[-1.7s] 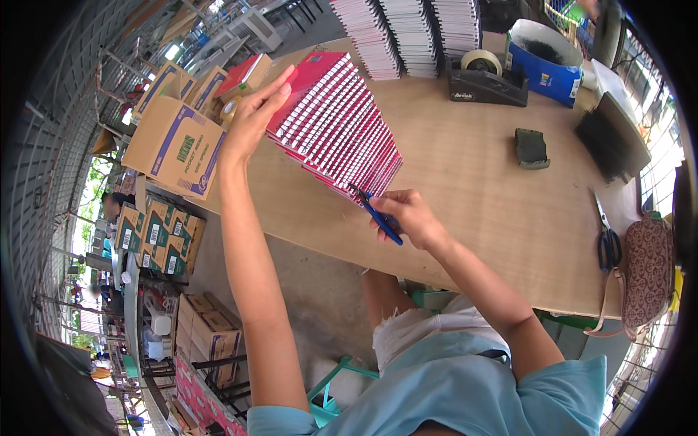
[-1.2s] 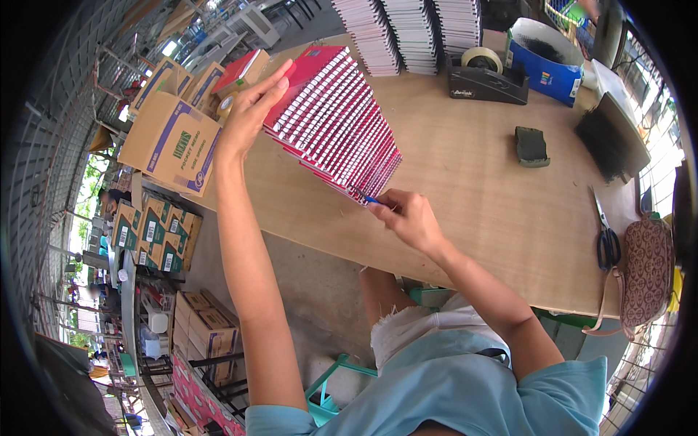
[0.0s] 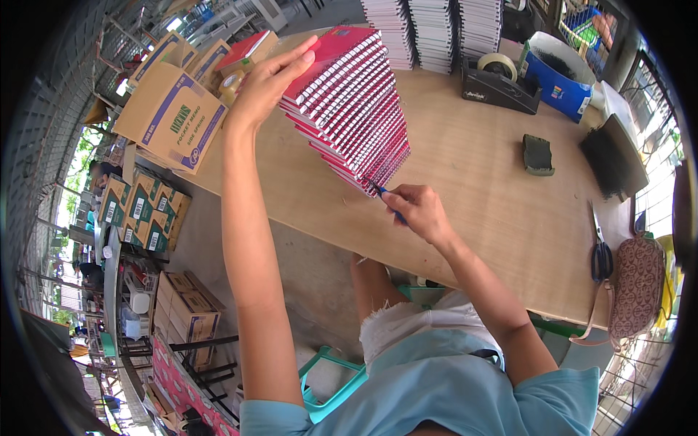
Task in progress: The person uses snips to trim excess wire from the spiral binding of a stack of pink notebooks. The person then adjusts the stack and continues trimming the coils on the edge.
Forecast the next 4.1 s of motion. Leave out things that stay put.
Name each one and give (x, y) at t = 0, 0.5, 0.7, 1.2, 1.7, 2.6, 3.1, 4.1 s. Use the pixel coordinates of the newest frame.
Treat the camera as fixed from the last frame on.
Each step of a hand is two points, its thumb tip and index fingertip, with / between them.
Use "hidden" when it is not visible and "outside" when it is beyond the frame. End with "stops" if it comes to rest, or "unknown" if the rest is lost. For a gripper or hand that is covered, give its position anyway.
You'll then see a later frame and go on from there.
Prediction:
blue-handled snips: (383, 194) (385, 195) (389, 199) (391, 196) (394, 200) (404, 196) (393, 199) (387, 203)
right hand: (388, 199)/(392, 190) (388, 213)/(393, 186) (388, 210)/(391, 196) (395, 207)/(401, 187) (392, 209)/(400, 195) (405, 208)/(408, 188) (395, 214)/(400, 187) (386, 213)/(394, 206)

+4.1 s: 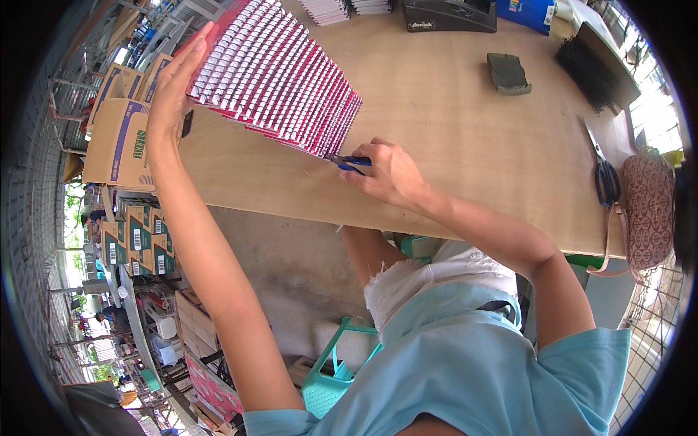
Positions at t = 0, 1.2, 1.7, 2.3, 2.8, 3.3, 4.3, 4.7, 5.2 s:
stack of pink spiral notebooks: (278, 74) (275, 87) (276, 87) (275, 88) (276, 86) (276, 87) (275, 90) stops

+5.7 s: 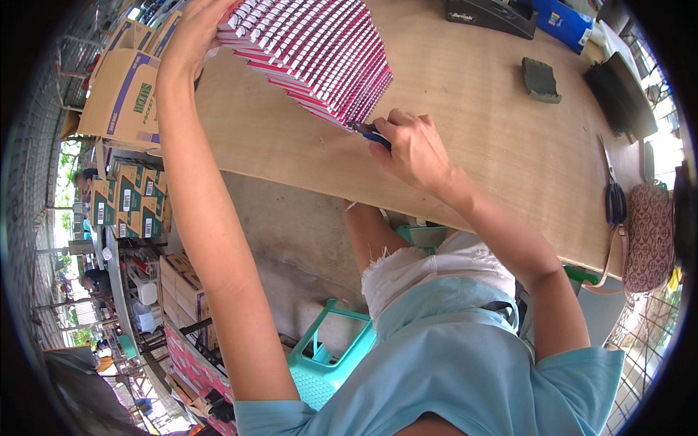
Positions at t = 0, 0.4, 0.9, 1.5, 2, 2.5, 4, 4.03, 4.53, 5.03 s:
blue-handled snips: (371, 133) (369, 115) (378, 113) (376, 136) (376, 127) (371, 131) (368, 128) (376, 129) (371, 124) (377, 134)
stack of pink spiral notebooks: (311, 52) (314, 51) (313, 39) (312, 44) (315, 40) (311, 44) (313, 42) (312, 43) (313, 37) (312, 37)
right hand: (375, 144)/(384, 138) (374, 113)/(382, 106) (390, 128)/(387, 114) (378, 151)/(383, 126) (376, 135)/(383, 129) (373, 141)/(382, 136) (381, 141)/(387, 135) (382, 142)/(388, 133) (385, 132)/(387, 120) (383, 148)/(387, 133)

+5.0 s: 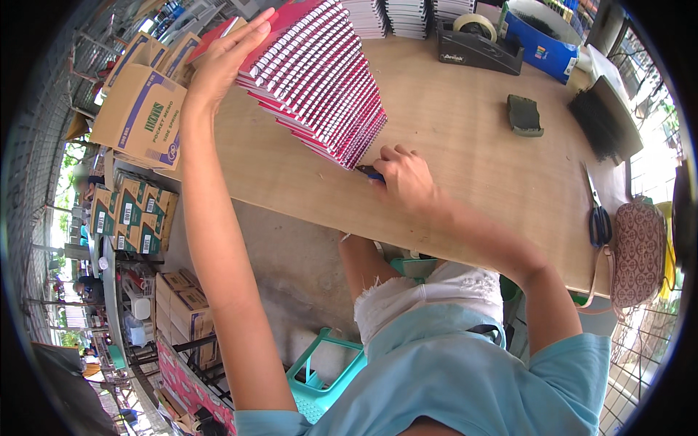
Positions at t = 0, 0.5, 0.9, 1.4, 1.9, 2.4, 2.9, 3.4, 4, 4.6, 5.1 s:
blue-handled snips: (371, 172) (373, 178) (393, 168) (477, 173) (499, 169) (499, 169) (499, 169) (499, 169) (476, 172) (394, 163) (387, 162)
stack of pink spiral notebooks: (316, 83) (313, 83) (314, 80) (312, 84) (315, 86) (348, 80) (341, 86) (333, 71) stops
left hand: (265, 25)/(269, 14) (264, 25)/(271, 15) (264, 25)/(269, 16) (214, 76)/(258, 61) (282, 122)/(305, 116) (387, 157)/(369, 148) (282, 150)/(308, 143) (298, 133)/(335, 128) (340, 178)/(303, 159) (363, 169)/(342, 155) (362, 170)/(344, 158)
right hand: (377, 184)/(381, 171) (377, 189)/(382, 172) (372, 171)/(384, 172) (471, 184)/(478, 159) (389, 122)/(383, 125) (407, 57)/(376, 72) (426, 80)/(401, 93) (380, 55)/(361, 66) (460, 176)/(475, 145) (391, 179)/(405, 150) (380, 178)/(395, 154)

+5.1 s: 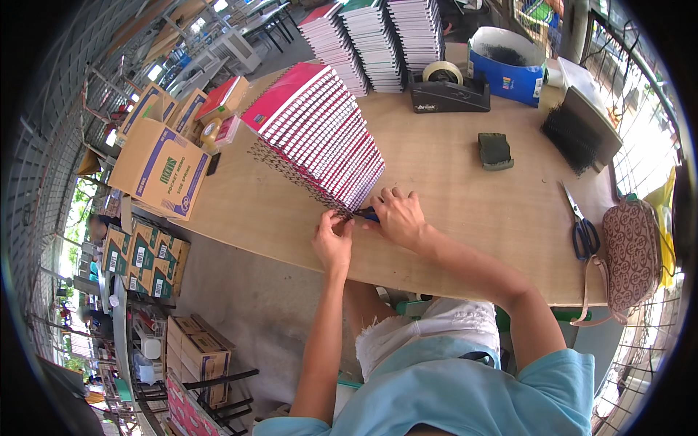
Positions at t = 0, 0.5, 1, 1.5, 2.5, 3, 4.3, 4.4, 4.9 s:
blue-handled snips: (368, 214) (371, 210) (366, 211) (366, 208) (369, 205) (363, 205) (361, 198) stops
left hand: (352, 221)/(335, 212) (350, 221)/(336, 212) (350, 220)/(338, 212) (348, 219)/(338, 211) (344, 218)/(336, 211) (345, 214)/(337, 208) (336, 209)/(330, 204) stops
right hand: (367, 228)/(380, 205) (371, 225)/(386, 204) (367, 225)/(382, 206) (366, 222)/(381, 200) (365, 221)/(383, 200) (363, 218)/(379, 198) stops

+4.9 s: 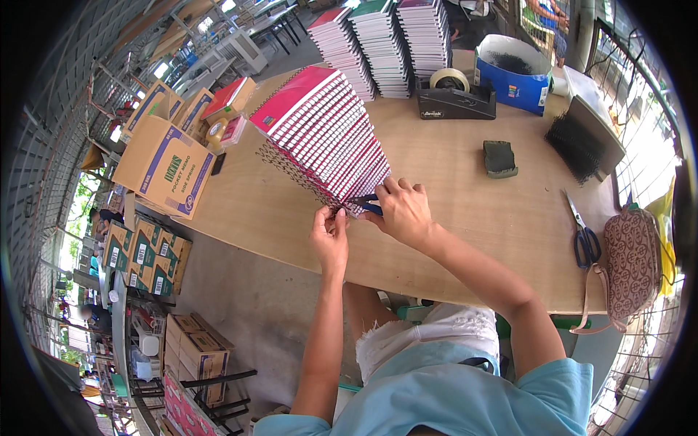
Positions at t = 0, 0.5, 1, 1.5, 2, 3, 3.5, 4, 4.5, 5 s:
blue-handled snips: (366, 202) (365, 202) (362, 201) (369, 200) (362, 200) (359, 192) stops
left hand: (341, 211)/(335, 206) (338, 211)/(332, 206) (336, 209)/(331, 205) (325, 216)/(329, 212) (336, 203)/(329, 200) (331, 204)/(326, 201) (331, 199)/(325, 196) (320, 203)/(323, 200) (324, 199)/(321, 194) (325, 194)/(320, 193)
right hand: (367, 218)/(384, 197) (363, 221)/(380, 202) (364, 217)/(381, 196) (366, 216)/(385, 197) (359, 214)/(377, 194) (360, 205)/(378, 187) (358, 207)/(378, 191) (357, 208)/(376, 191) (354, 205)/(372, 183) (352, 204)/(373, 190)

